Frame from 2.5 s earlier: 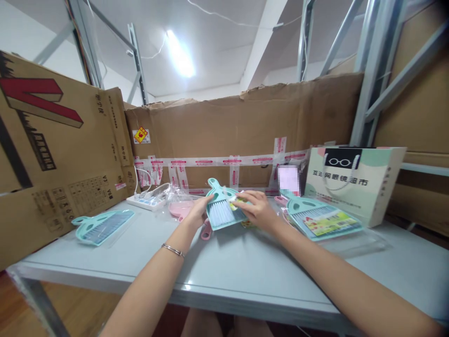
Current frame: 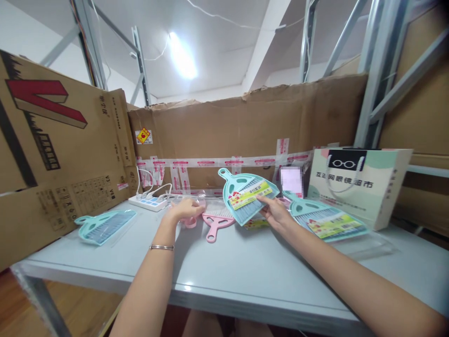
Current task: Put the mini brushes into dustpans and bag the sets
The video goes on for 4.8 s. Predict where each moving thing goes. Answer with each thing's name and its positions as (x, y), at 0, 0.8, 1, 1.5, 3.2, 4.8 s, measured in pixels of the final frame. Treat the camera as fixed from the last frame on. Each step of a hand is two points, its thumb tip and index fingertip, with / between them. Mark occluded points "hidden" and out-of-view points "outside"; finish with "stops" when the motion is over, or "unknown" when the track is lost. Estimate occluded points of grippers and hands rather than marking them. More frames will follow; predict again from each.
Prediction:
teal mini brush: (244, 194) (233, 209) (246, 192) (243, 189) (233, 195) (227, 200)
teal dustpan: (248, 195) (236, 211) (250, 194) (246, 190) (235, 197) (230, 202)
yellow-green paper label: (250, 195) (239, 205) (253, 194) (251, 192) (236, 200) (229, 198)
clear plastic bag: (192, 208) (205, 198) (222, 182) (213, 181) (224, 188) (226, 199)
left hand: (204, 205)/(200, 213) (209, 201)/(219, 189) (219, 203)/(231, 193) (221, 197)/(228, 190) (229, 206)/(227, 196) unknown
right hand: (256, 197)/(260, 192) (245, 206)/(245, 203) (255, 200)/(258, 194) (254, 198)/(256, 192) (250, 198)/(251, 197) (247, 209)/(245, 202)

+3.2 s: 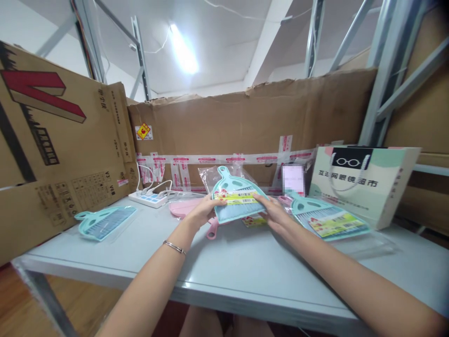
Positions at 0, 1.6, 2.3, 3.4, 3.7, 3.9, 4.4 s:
yellow-green paper label: (237, 198) (230, 196) (233, 197) (234, 192) (232, 191) (231, 194) (241, 187)
clear plastic bag: (226, 185) (227, 196) (231, 193) (233, 192) (232, 192) (233, 192) (237, 195)
right hand: (251, 196)/(252, 195) (248, 207)/(246, 200) (248, 205)/(245, 197) (250, 201)/(252, 201) (249, 200)/(245, 197) (248, 201)/(246, 199) (253, 195)/(252, 198)

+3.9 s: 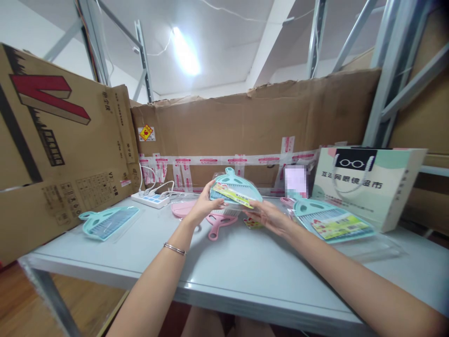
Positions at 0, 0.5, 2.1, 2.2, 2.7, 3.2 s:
yellow-green paper label: (233, 195) (243, 188) (237, 192) (237, 192) (234, 192) (230, 187)
left hand: (227, 199)/(217, 181) (228, 215)/(225, 190) (223, 211)/(226, 191) (226, 206)/(227, 191) (225, 195)/(224, 193) (226, 192)/(221, 187)
right hand: (250, 202)/(248, 200) (254, 196)/(254, 199) (252, 205)/(255, 189) (251, 204)/(253, 189) (250, 208)/(253, 196) (254, 198)/(255, 197)

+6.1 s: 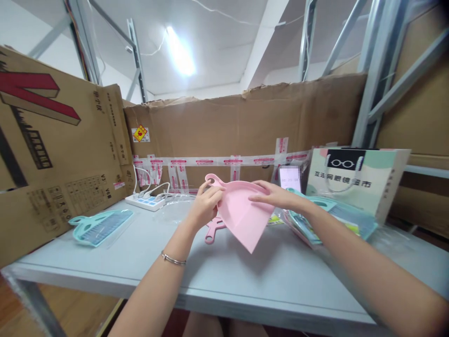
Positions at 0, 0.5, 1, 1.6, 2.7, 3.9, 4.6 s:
pink dustpan: (243, 212) (225, 199) (197, 182) (239, 211) (236, 222) (238, 225) (230, 214)
pink mini brush: (215, 226) (215, 226) (209, 237) (235, 208) (235, 219) (236, 222) (226, 216)
left hand: (213, 202)/(224, 206) (211, 191)/(212, 190) (185, 184)/(188, 180) (230, 197)/(233, 190) (233, 195)/(233, 208) (233, 197)/(226, 211) (221, 191)/(220, 202)
right hand: (252, 200)/(248, 190) (245, 191)/(242, 192) (225, 248)/(222, 244) (246, 194)/(247, 196) (237, 196)/(233, 198) (236, 196)/(234, 205) (228, 213)/(237, 206)

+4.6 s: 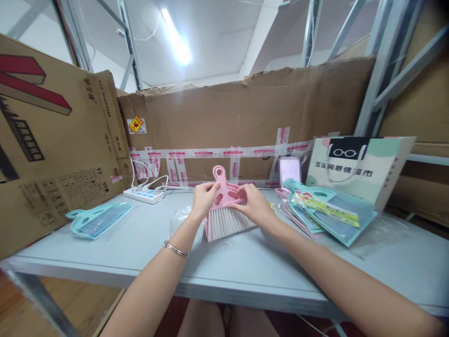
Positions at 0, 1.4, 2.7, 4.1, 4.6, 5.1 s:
pink dustpan: (231, 204) (223, 214) (240, 216) (223, 210) (223, 208) (225, 191)
pink mini brush: (227, 206) (228, 190) (238, 212) (221, 206) (221, 204) (218, 189)
yellow-green paper label: (264, 211) (264, 211) (264, 211) (268, 220) (261, 190) (227, 195)
left hand: (221, 182)/(220, 193) (217, 181)/(213, 188) (233, 190)/(229, 203) (216, 184)/(216, 192) (215, 184)/(213, 193) (203, 177)/(210, 182)
right hand: (229, 203)/(237, 197) (227, 207)/(221, 196) (236, 190)/(233, 195) (269, 229)/(264, 212) (254, 194)/(256, 186) (218, 213)/(221, 188)

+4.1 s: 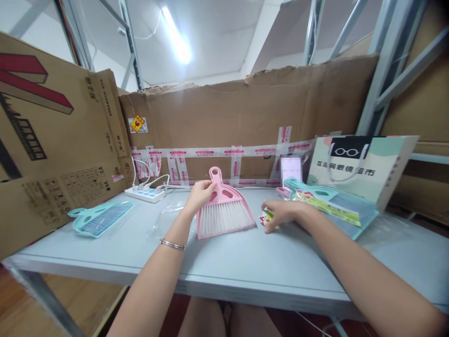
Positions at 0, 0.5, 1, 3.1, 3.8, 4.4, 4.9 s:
pink dustpan: (224, 209) (225, 207) (227, 190) (250, 180) (258, 175) (235, 203) (237, 188)
pink mini brush: (222, 205) (222, 203) (220, 188) (245, 178) (253, 174) (231, 200) (233, 186)
yellow-green paper label: (269, 219) (263, 189) (228, 194) (256, 183) (265, 178) (246, 197) (248, 191)
clear plastic bag: (170, 220) (170, 220) (170, 220) (223, 216) (228, 210) (204, 184) (210, 166)
left hand: (218, 183)/(218, 191) (216, 184)/(214, 192) (205, 176)/(211, 181) (205, 218)/(214, 223) (226, 220)/(225, 215) (207, 190)/(210, 192) (214, 183)/(217, 181)
right hand: (270, 228)/(265, 212) (256, 193)/(257, 185) (220, 212)/(222, 188) (252, 186)/(254, 180) (259, 181)/(262, 175) (244, 198)/(241, 194) (242, 193)/(240, 189)

